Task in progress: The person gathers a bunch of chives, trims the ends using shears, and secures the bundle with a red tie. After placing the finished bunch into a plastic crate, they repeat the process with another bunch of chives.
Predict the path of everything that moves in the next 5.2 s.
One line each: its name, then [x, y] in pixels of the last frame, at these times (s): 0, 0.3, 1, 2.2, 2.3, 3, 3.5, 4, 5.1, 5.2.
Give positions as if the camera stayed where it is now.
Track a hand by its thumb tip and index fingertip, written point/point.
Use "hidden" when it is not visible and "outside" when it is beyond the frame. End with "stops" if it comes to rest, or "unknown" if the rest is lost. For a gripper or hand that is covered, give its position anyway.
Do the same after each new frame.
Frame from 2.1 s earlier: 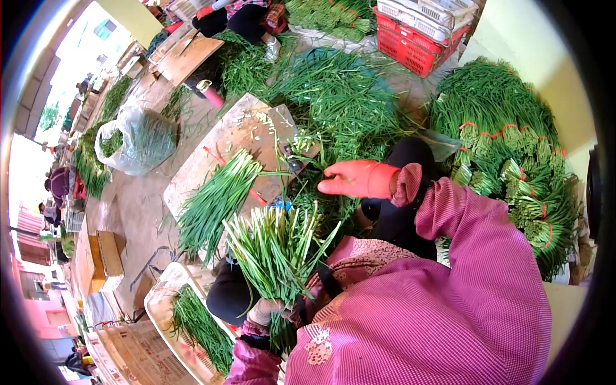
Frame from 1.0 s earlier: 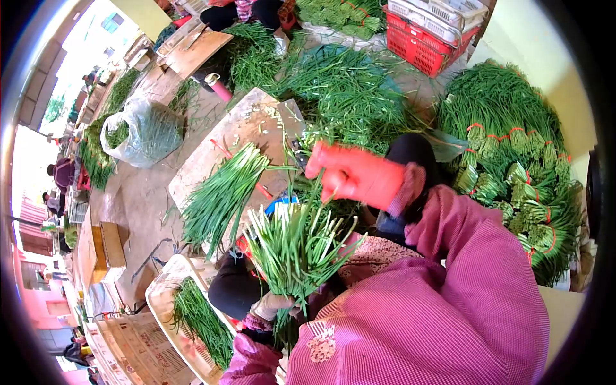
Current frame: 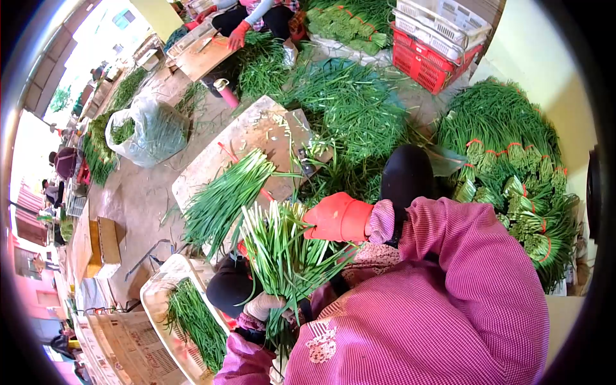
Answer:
bunch of green chives: [285, 262] [290, 263] [292, 264] [280, 259] [279, 259] [272, 261] [291, 248] [301, 253] [300, 258] [303, 261]
left hand: [280, 302]/[297, 287] [281, 303]/[298, 293] [282, 303]/[297, 294] [279, 297]/[287, 297] [280, 298]/[289, 293] [269, 298]/[283, 297] [304, 285]/[289, 264] [311, 287]/[303, 263] [323, 289]/[316, 271] [324, 291]/[316, 272]
right hand: [305, 232]/[314, 222] [336, 174]/[343, 173] [346, 176]/[346, 176] [331, 213]/[339, 217] [325, 230]/[336, 234] [336, 234]/[353, 244] [307, 252]/[292, 261] [320, 255]/[322, 269] [316, 219]/[315, 212] [325, 198]/[324, 191]

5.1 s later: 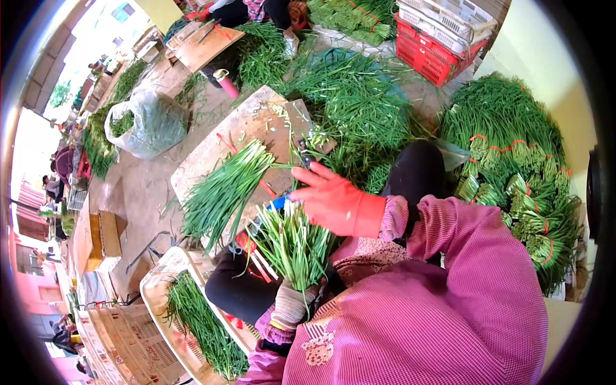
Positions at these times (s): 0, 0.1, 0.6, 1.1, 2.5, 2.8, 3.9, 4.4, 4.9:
bunch of green chives: [298, 252] [301, 254] [303, 256] [304, 254] [301, 253] [302, 257] [298, 259] [293, 264] [294, 265]
left hand: [321, 284]/[315, 266] [322, 285]/[315, 267] [319, 290]/[319, 275] [315, 282]/[316, 269] [311, 280]/[284, 269] [310, 283]/[285, 264] [292, 284]/[270, 266] [290, 293]/[263, 266] [291, 291]/[268, 262]
right hand: [314, 213]/[313, 206] [323, 191]/[323, 184] [323, 239]/[325, 236] [342, 183]/[341, 187] [328, 198]/[328, 188] [314, 221]/[309, 212] [315, 241]/[318, 228] [349, 196]/[351, 186] [312, 254]/[315, 249]

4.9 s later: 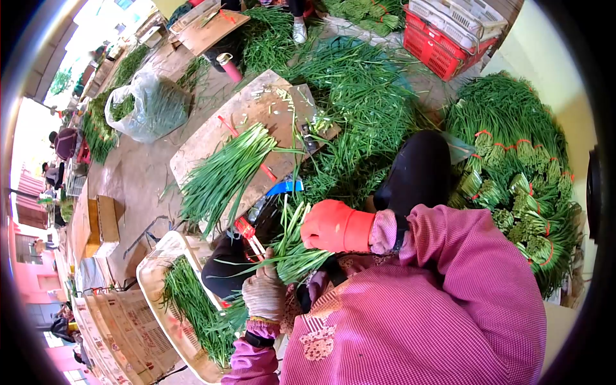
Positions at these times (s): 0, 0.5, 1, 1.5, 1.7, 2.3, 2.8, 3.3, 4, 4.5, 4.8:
bunch of green chives: [294, 252] [287, 252] [288, 250] [292, 248] [289, 248] [299, 234] [307, 234] [311, 237] stops
left hand: [289, 278]/[266, 248] [289, 280]/[254, 251] [291, 279]/[257, 249] [292, 276]/[263, 251] [293, 274]/[267, 256] [303, 264]/[276, 243] [313, 262]/[302, 255] [305, 260]/[305, 257] [312, 262]/[300, 257] [318, 263]/[297, 259] [320, 265]/[298, 256]
right hand: [312, 241]/[316, 236] [354, 181]/[358, 177] [310, 237]/[307, 232] [328, 193]/[328, 193] [335, 173]/[342, 173] [297, 240]/[305, 245] [310, 241]/[316, 245] [349, 144]/[354, 147] [325, 193]/[330, 192] [315, 236]/[311, 230] [330, 165]/[333, 162]

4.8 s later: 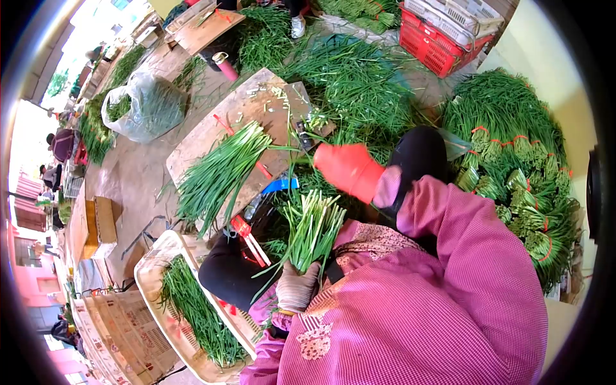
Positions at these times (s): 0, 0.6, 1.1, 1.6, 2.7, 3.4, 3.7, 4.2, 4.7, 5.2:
bunch of green chives: [308, 237] [303, 240] [303, 236] [298, 241] [301, 243] [305, 244] [305, 249] [307, 237] [293, 239] [298, 240]
left hand: [316, 262]/[294, 254] [293, 258]/[298, 257] [301, 260]/[301, 254] [283, 255]/[298, 249] [293, 259]/[301, 260] [298, 261]/[304, 262] [301, 261]/[301, 257] [305, 261]/[304, 250] [310, 269]/[303, 250] [312, 272]/[307, 254]
right hand: [324, 162]/[328, 159] [312, 207]/[325, 217] [322, 164]/[319, 173] [301, 183]/[302, 174] [292, 215]/[299, 210] [274, 219]/[279, 200] [274, 235]/[283, 230] [313, 182]/[323, 166] [318, 206]/[308, 197] [321, 192]/[325, 192]

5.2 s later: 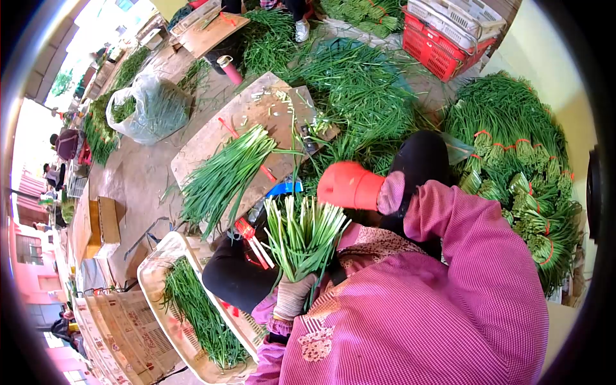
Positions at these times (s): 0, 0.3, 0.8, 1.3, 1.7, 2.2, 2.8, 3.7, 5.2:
right hand: [325, 195]/[329, 195] [316, 220]/[320, 207] [316, 222]/[317, 200] [321, 216]/[321, 215] [314, 193]/[318, 190] [340, 133]/[343, 130] [319, 215]/[305, 197] [325, 194]/[320, 195] [320, 223]/[314, 217]

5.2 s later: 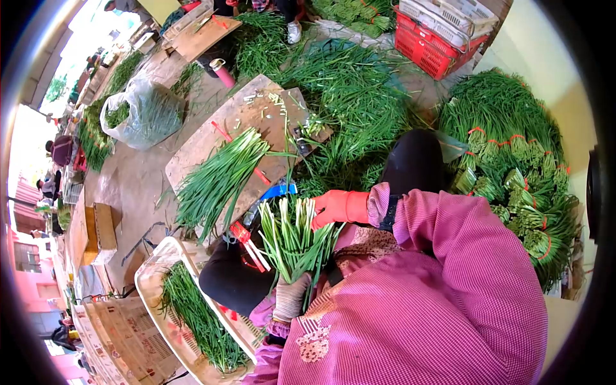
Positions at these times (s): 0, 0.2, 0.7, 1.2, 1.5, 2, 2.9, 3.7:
left hand: [310, 273]/[302, 256] [307, 272]/[301, 257] [300, 269]/[302, 257] [290, 268]/[304, 257] [293, 268]/[304, 257] [296, 264]/[304, 255] [299, 269]/[302, 259] [298, 275]/[303, 264]
right hand: [315, 225]/[309, 219] [312, 205]/[311, 198] [305, 200]/[299, 190] [307, 234]/[312, 220] [313, 201]/[316, 196] [306, 230]/[300, 221] [311, 173]/[309, 148] [295, 251]/[306, 249]

